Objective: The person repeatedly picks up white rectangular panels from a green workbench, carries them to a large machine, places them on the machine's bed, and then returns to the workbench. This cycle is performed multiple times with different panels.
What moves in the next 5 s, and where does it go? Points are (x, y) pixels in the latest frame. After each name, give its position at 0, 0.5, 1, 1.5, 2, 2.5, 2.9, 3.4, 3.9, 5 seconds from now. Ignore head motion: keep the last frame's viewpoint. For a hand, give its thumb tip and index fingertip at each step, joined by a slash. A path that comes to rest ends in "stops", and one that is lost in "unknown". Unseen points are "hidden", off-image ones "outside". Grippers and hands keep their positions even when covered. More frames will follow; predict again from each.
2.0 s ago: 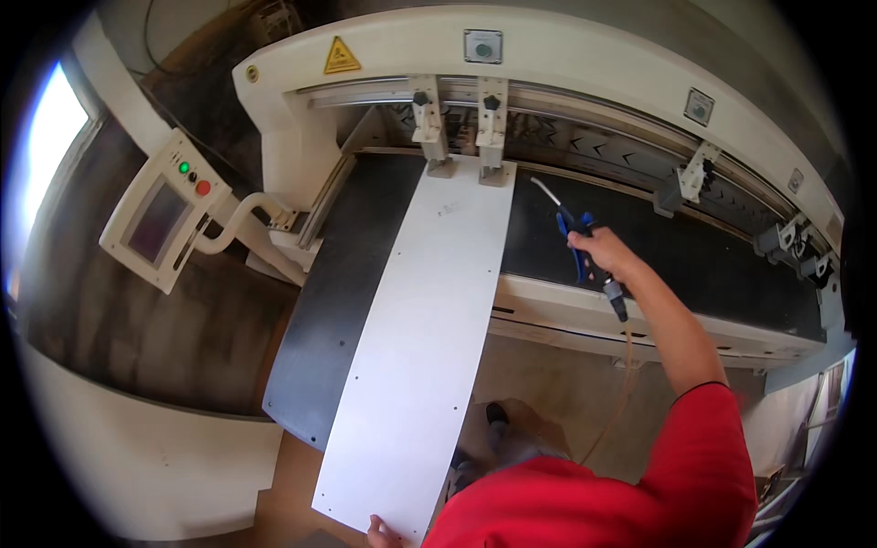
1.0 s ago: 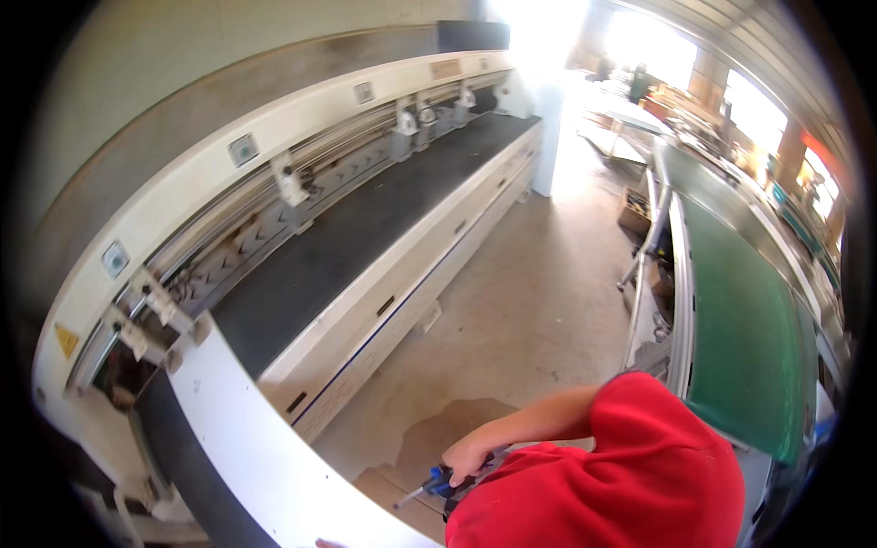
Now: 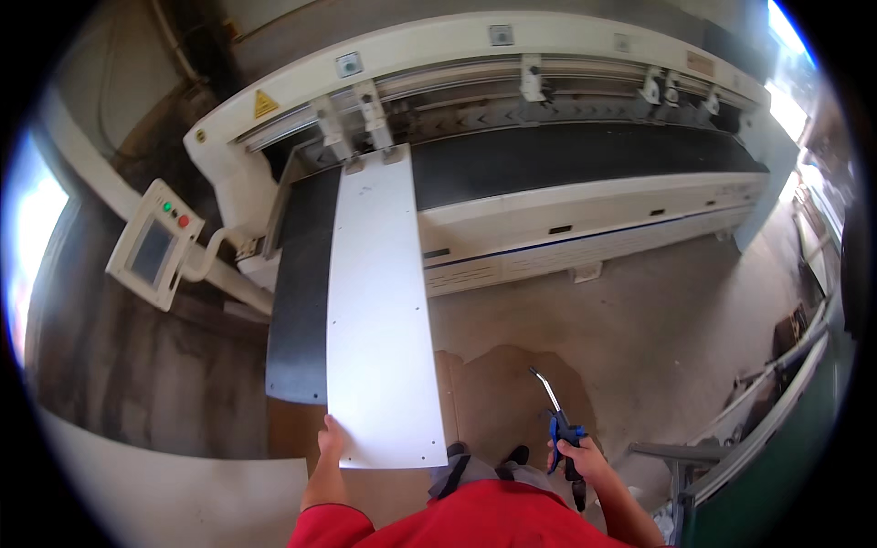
blue and black air blow gun: (565, 436) (465, 462) (472, 485) (488, 515) (497, 504) (494, 485) (490, 484) (573, 520) outside hidden
white rectangular panel with drilled holes: (380, 301) (395, 301) (375, 312) (375, 322) (374, 317) (375, 315) (393, 318) stops
left hand: (328, 415)/(331, 431) (382, 364)/(382, 368) (356, 381)/(360, 386) (338, 439)/(356, 458) (341, 437)/(358, 456) (354, 426)/(354, 435) (347, 429)/(334, 425) (514, 538)/(525, 520) outside unknown
right hand: (558, 443)/(550, 446) (455, 471)/(459, 478) (461, 497)/(461, 508) (481, 524)/(476, 524) (488, 513)/(483, 516) (483, 494)/(483, 498) (480, 495)/(480, 499) (558, 525)/(556, 529) outside unknown

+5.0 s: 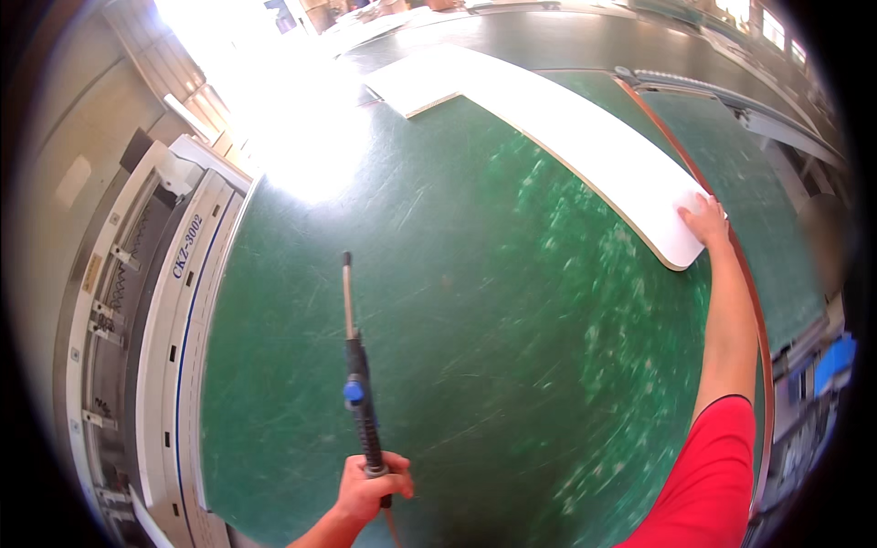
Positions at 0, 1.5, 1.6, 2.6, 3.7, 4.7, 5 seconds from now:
blue and black air blow gun: (359, 395) (454, 311) (438, 383) outside outside (138, 390) (140, 385)
white rectangular panel with drilled holes: (148, 525) (148, 525) (148, 525) (148, 525) (186, 535) (181, 470) (187, 491)
white L-shaped panel: (562, 121) (512, 40) (512, 40) hidden hidden hidden hidden
left hand: (399, 477)/(401, 464) (472, 401)/(471, 375) (455, 467)/(456, 439) outside outside (155, 499)/(159, 498) (148, 503)/(151, 504)
right hand: (679, 208)/(699, 192) (588, 218)/(603, 190) (592, 228)/(603, 197) outside outside (132, 383)/(138, 385) (136, 383)/(140, 383)

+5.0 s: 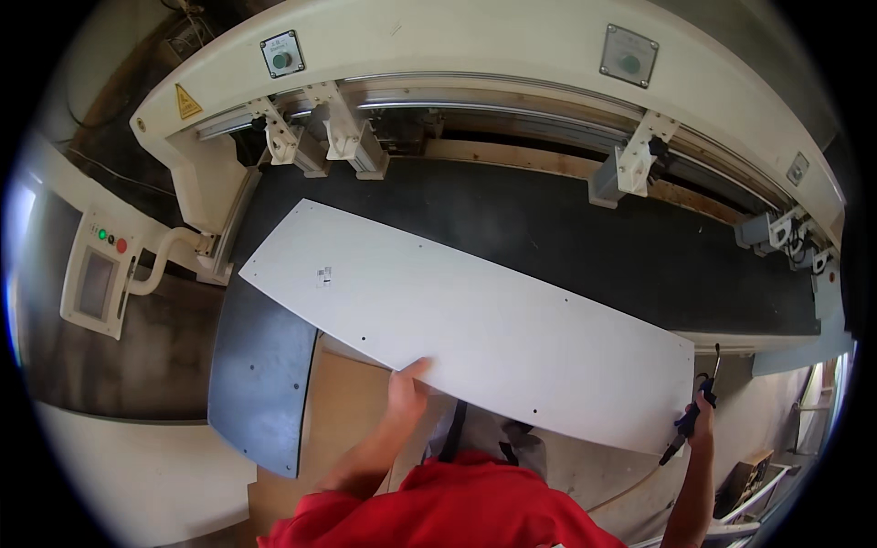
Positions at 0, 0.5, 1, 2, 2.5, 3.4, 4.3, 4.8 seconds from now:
blue and black air blow gun: (696, 408) (613, 355) (632, 322) (641, 313) (641, 366) (581, 317) (557, 301) (543, 316)
white rectangular panel with drilled holes: (466, 326) (499, 271) (497, 268) (511, 229) stops
sliding machine clamp with black knob: (349, 134) (349, 134) (349, 134) (349, 134) (357, 140) (437, 135) stops
sliding machine clamp with black knob: (767, 230) (767, 230) (767, 230) (767, 230) (767, 230) (767, 230) (770, 225) (713, 194)
left hand: (428, 363)/(425, 346) (481, 319)/(479, 318) (479, 309)/(473, 277) (355, 125)/(326, 123) (315, 106)/(334, 129) (605, 352)/(604, 345) (565, 341)/(564, 338) (568, 343)/(566, 343)
right hand: (702, 393)/(697, 400) (610, 370)/(613, 376) (620, 328)/(621, 337) (634, 311)/(629, 317) (629, 368)/(628, 361) (691, 300)/(696, 273) (776, 223)/(788, 219) (730, 180)/(731, 199)

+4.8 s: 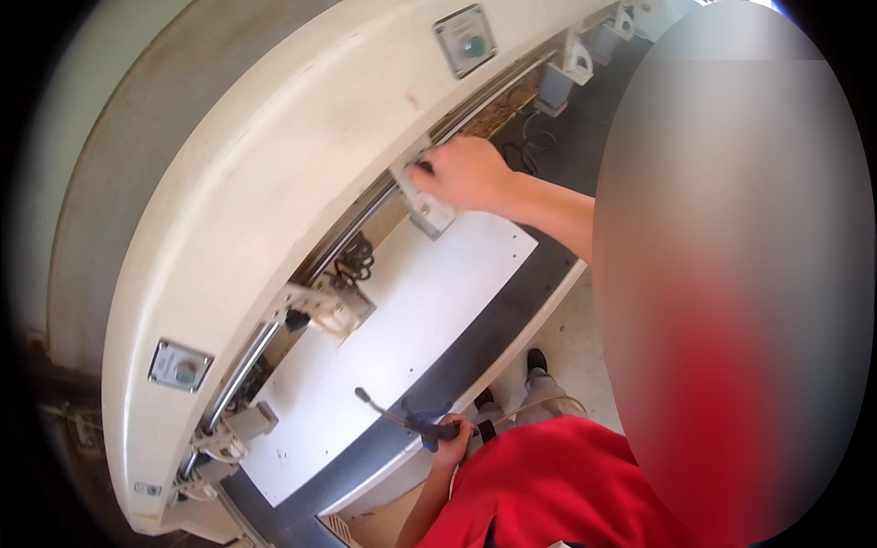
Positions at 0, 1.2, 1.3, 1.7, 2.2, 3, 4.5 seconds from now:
blue and black air blow gun: (429, 429) (776, 239) (781, 225) (798, 215) (809, 181) (792, 143) (753, 183)
long narrow white panel: hidden (826, 313) (826, 313) (826, 313) (837, 183) (828, 148) hidden
sliding machine clamp with black knob: (426, 192) hidden hidden hidden hidden hidden (398, 237)
left hand: (468, 421)/(467, 422) (707, 217)/(703, 211) (709, 187)/(704, 186) (777, 148)/(773, 147) (808, 150)/(808, 149) (784, 123)/(783, 121) (840, 286)/(841, 290)
right hand: (414, 174)/(444, 176) (774, 230)/(769, 234) (779, 222)/(775, 225) (796, 207)/(792, 208) (807, 176)/(805, 178) (791, 139)/(790, 142) (758, 189)/(753, 191)

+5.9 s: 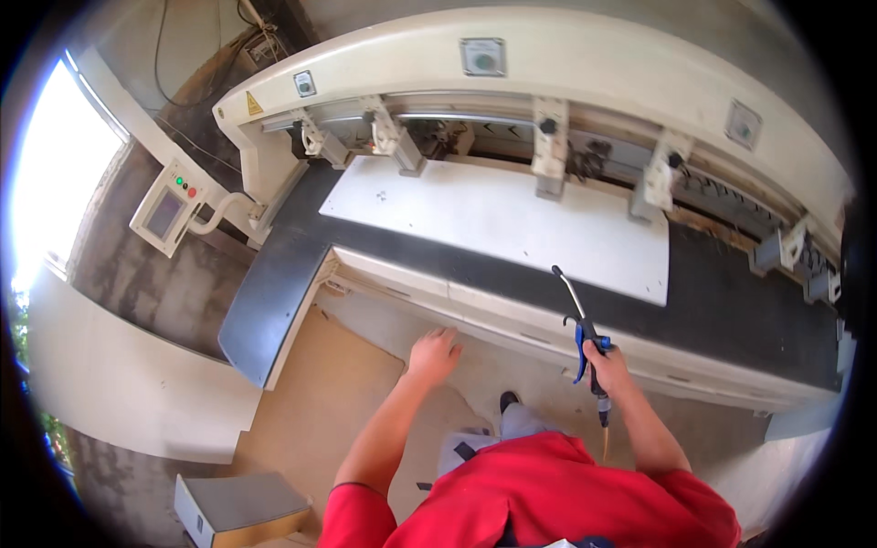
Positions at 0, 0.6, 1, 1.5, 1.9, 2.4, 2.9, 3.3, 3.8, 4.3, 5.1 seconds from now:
blue and black air blow gun: (591, 342) (522, 211) (486, 235) (506, 145) (518, 315) (424, 453) outside outside outside outside outside
white rectangular panel with drilled holes: (500, 222) (459, 209) (494, 234) stops
left hand: (457, 349)/(453, 334) (446, 250)/(445, 235) (390, 132)/(374, 116) (428, 251)/(434, 238) (425, 251)/(432, 239) (432, 232)/(437, 220) (404, 460)/(425, 458) (464, 484)/(474, 476) outside (392, 540)/(395, 531) (335, 495)/(340, 486)
right hand: (586, 342)/(587, 362) (511, 205)/(518, 219) (476, 228)/(486, 242) (489, 142)/(501, 179) (511, 303)/(503, 328) (426, 446)/(412, 439) outside outside outside outside outside

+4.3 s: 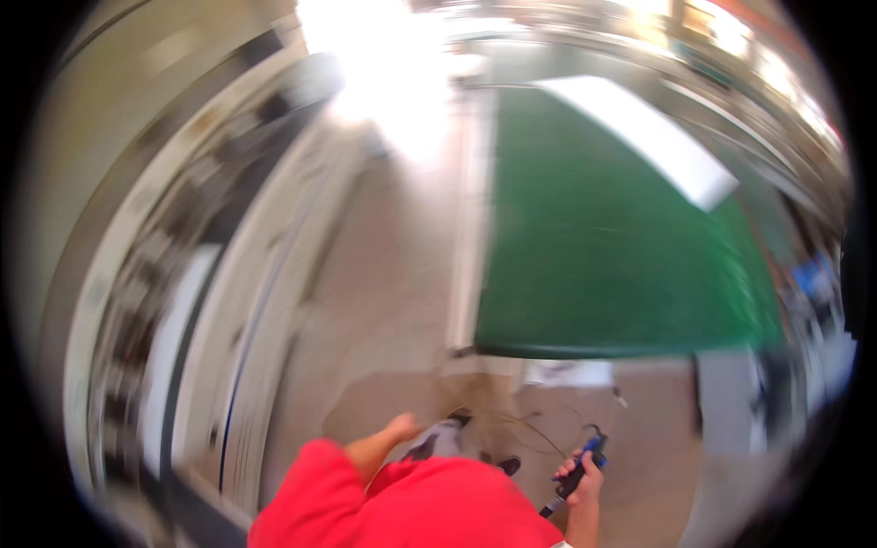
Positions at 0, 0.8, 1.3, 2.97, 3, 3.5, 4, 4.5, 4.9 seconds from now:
blue and black air blow gun: (589, 453) (505, 452) (469, 472) (764, 367) (765, 365) (767, 321) (772, 323) (769, 318) (756, 315)
left hand: (427, 429)/(419, 430) (398, 498)/(395, 497) (373, 479)/(371, 476) (742, 407)/(737, 404) (743, 404)/(737, 401) (759, 358)/(752, 351) (764, 360)/(758, 355) (761, 351)/(755, 336) (755, 351)/(745, 341)
right hand: (592, 452)/(579, 456) (503, 450)/(494, 456) (465, 469)/(456, 474) (774, 360)/(762, 358) (774, 358)/(763, 355) (774, 316)/(766, 314) (779, 318)/(772, 316) (769, 319)/(762, 315) (757, 321)/(746, 321)

